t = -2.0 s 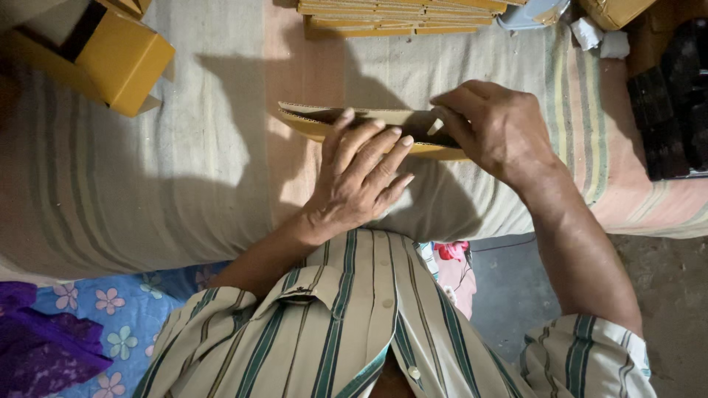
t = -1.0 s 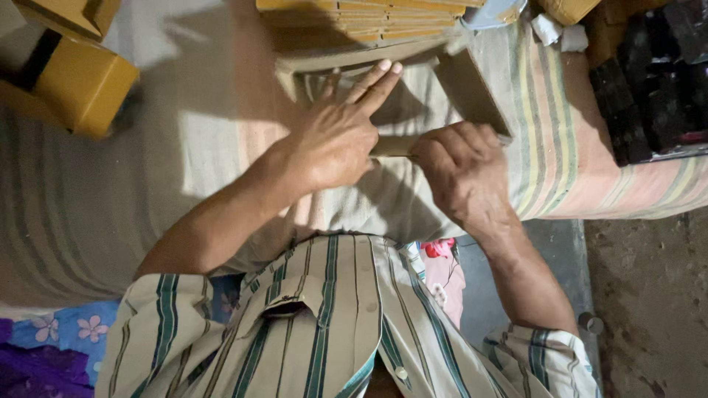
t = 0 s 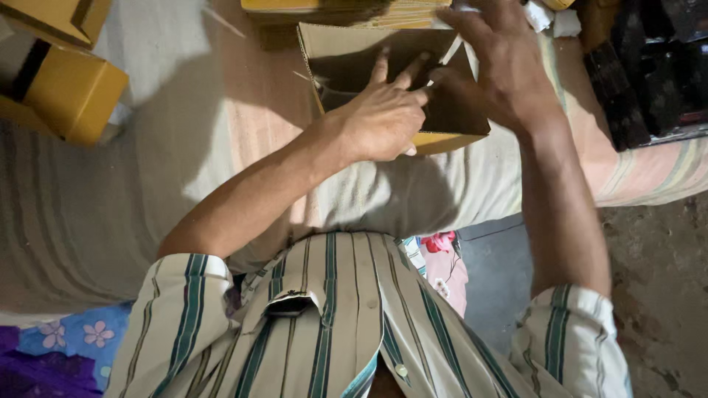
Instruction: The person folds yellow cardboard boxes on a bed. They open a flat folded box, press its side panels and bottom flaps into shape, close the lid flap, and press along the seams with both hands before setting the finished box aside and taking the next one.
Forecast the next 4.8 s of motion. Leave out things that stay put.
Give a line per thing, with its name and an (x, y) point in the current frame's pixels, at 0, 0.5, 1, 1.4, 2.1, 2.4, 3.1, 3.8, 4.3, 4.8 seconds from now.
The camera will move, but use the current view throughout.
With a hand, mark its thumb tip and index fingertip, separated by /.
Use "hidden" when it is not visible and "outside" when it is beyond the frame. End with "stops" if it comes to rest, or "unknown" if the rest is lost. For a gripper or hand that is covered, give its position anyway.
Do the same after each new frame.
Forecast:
yellow cardboard box: (393, 88) (410, 88) (404, 92) (400, 93) (395, 94) (399, 96) (396, 97) (399, 101) (398, 109) (396, 110)
left hand: (407, 153)/(398, 133) (400, 155)/(407, 115) (396, 157)/(377, 147) (393, 159)/(383, 138) (327, 64)/(339, 31) (334, 72)/(339, 37) (357, 83)/(346, 49) (368, 67)/(361, 51) (369, 73)/(369, 66) (320, 94)/(365, 69)
right hand: (445, 78)/(455, 23) (469, 42)/(478, 32) (476, 85)/(471, 37) (420, 100)/(462, 31) (403, 100)/(388, 61) (371, 102)/(340, 81) (457, 63)/(449, 52) (444, 67)/(464, 47) (435, 79)/(438, 73) (509, 80)/(435, 67)

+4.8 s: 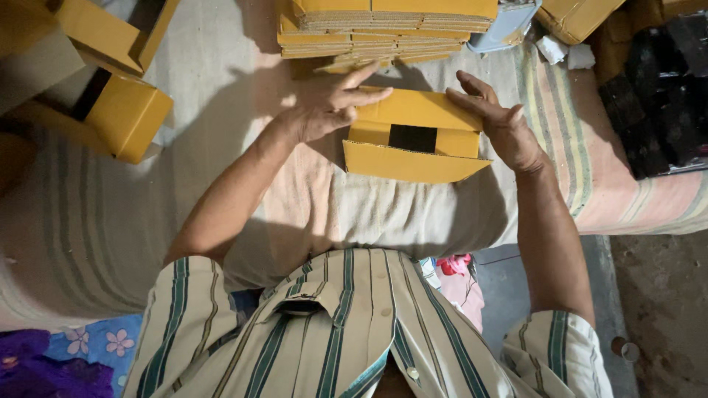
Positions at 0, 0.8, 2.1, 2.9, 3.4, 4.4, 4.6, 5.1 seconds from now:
yellow cardboard box: (415, 135) (415, 136) (406, 128) (399, 135) (414, 135) (402, 135) (406, 135) (409, 133)
left hand: (344, 120)/(386, 96) (379, 160)/(384, 139) (372, 123)/(363, 86) (340, 124)/(331, 99) (400, 108)/(385, 92) (354, 88)/(351, 46) (368, 99)/(363, 55) (391, 99)/(396, 80)
right hand: (525, 110)/(452, 96) (453, 172)/(450, 158) (446, 123)/(462, 91) (399, 103)/(417, 64) (430, 101)/(450, 69) (429, 95)/(459, 52) (426, 99)/(456, 55) (401, 115)/(406, 92)

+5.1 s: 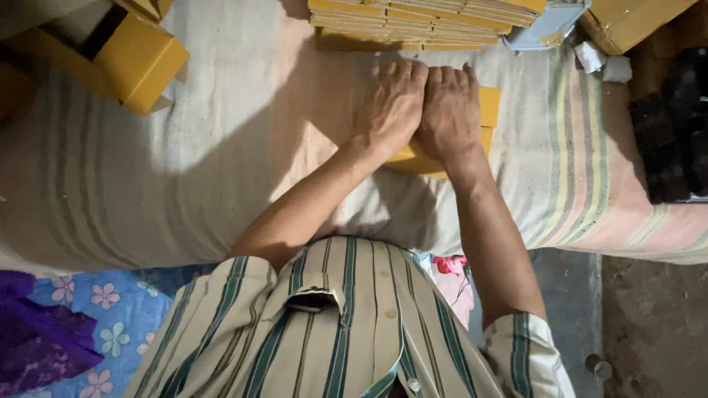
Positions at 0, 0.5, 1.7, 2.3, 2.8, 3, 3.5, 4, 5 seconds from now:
left hand: (413, 86)/(422, 67) (422, 57)/(403, 68) (376, 139)/(398, 97) (394, 151)/(411, 123) (397, 167)/(400, 136) (383, 156)/(384, 131) (383, 161)/(375, 131) (385, 151)/(396, 93) (401, 178)/(359, 83)
right hand: (422, 104)/(431, 80) (448, 59)/(455, 83) (411, 149)/(412, 111) (440, 159)/(447, 129) (416, 176)/(423, 140) (440, 179)/(460, 147) (441, 182)/(468, 146) (425, 167)/(438, 121) (370, 96)/(391, 61)

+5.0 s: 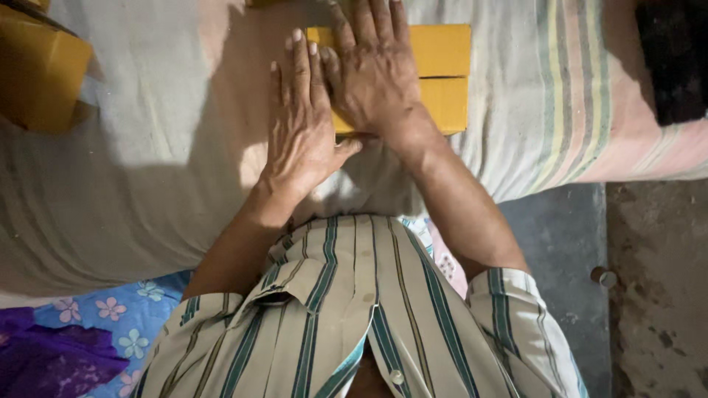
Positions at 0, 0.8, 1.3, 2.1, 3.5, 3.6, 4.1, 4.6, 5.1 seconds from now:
yellow cardboard box: (393, 80) (393, 77) (401, 77) (395, 77) (402, 73) (400, 73) (399, 72) (398, 71) (393, 62)
left hand: (378, 143)/(310, 40) (350, 31)/(344, 7) (372, 13)/(366, 24) (376, 22)/(368, 29) (350, 132)/(337, 63) (343, 113)/(357, 64) (324, 101)/(348, 63) (347, 110)/(353, 68) (360, 55)/(361, 20)
right hand: (327, 53)/(343, 3) (439, 15)/(444, 16) (438, 20)/(445, 28) (425, 14)/(435, 5) (418, 136)/(460, 59) (399, 136)/(430, 59) (421, 126)/(453, 63) (419, 136)/(449, 71) (377, 47)/(376, 8)

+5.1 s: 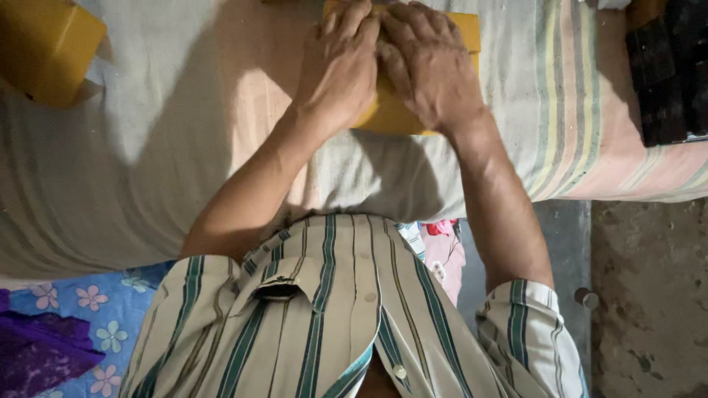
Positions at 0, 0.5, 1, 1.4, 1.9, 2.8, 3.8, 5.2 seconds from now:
yellow cardboard box: (398, 69) (404, 74) (396, 78) (402, 74) (404, 71) (404, 70) (402, 82) (383, 82)
left hand: (366, 60)/(369, 26) (373, 41)/outside (354, 28)/outside (369, 141)/(399, 53) (377, 108)/(380, 76) (393, 127)/(355, 52) (347, 71)/(353, 60) (348, 106)/(366, 73)
right hand: (385, 51)/(386, 15) (459, 31)/outside (445, 85)/(474, 38) (414, 107)/(427, 59) (406, 109)/(407, 75) (391, 130)/(460, 58) (463, 94)/(450, 86) (461, 64)/(467, 38)

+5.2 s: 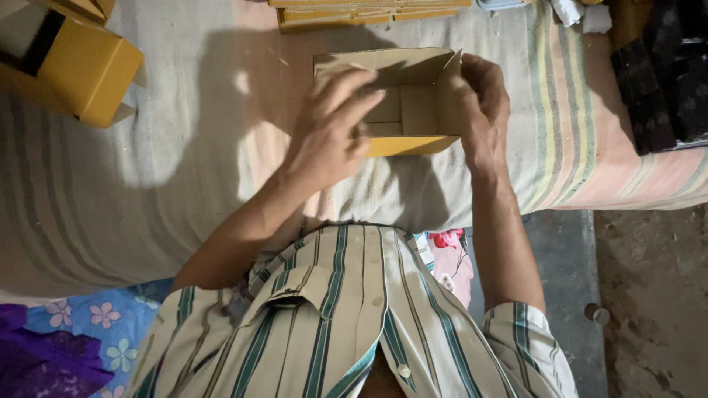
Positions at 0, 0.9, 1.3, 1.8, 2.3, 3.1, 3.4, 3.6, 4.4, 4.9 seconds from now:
yellow cardboard box: (389, 102) (372, 104) (381, 107) (385, 102) (380, 109) (391, 116) (391, 112) (390, 113) (389, 112) (388, 125)
left hand: (358, 123)/(374, 93) (415, 100)/(413, 96) (400, 124)/(383, 117) (320, 114)/(307, 79) (341, 130)/(342, 104) (352, 164)/(348, 126) (349, 149)/(354, 135) (347, 142)/(350, 136) (342, 115)/(319, 56) (353, 97)/(351, 82)
right hand: (462, 83)/(466, 61) (432, 120)/(447, 80) (426, 126)/(421, 111) (369, 113)/(340, 91) (352, 118)/(335, 110) (409, 107)/(401, 106) (431, 167)/(432, 157) (431, 155)/(435, 155) (434, 133)/(477, 74) (426, 109)/(435, 95)

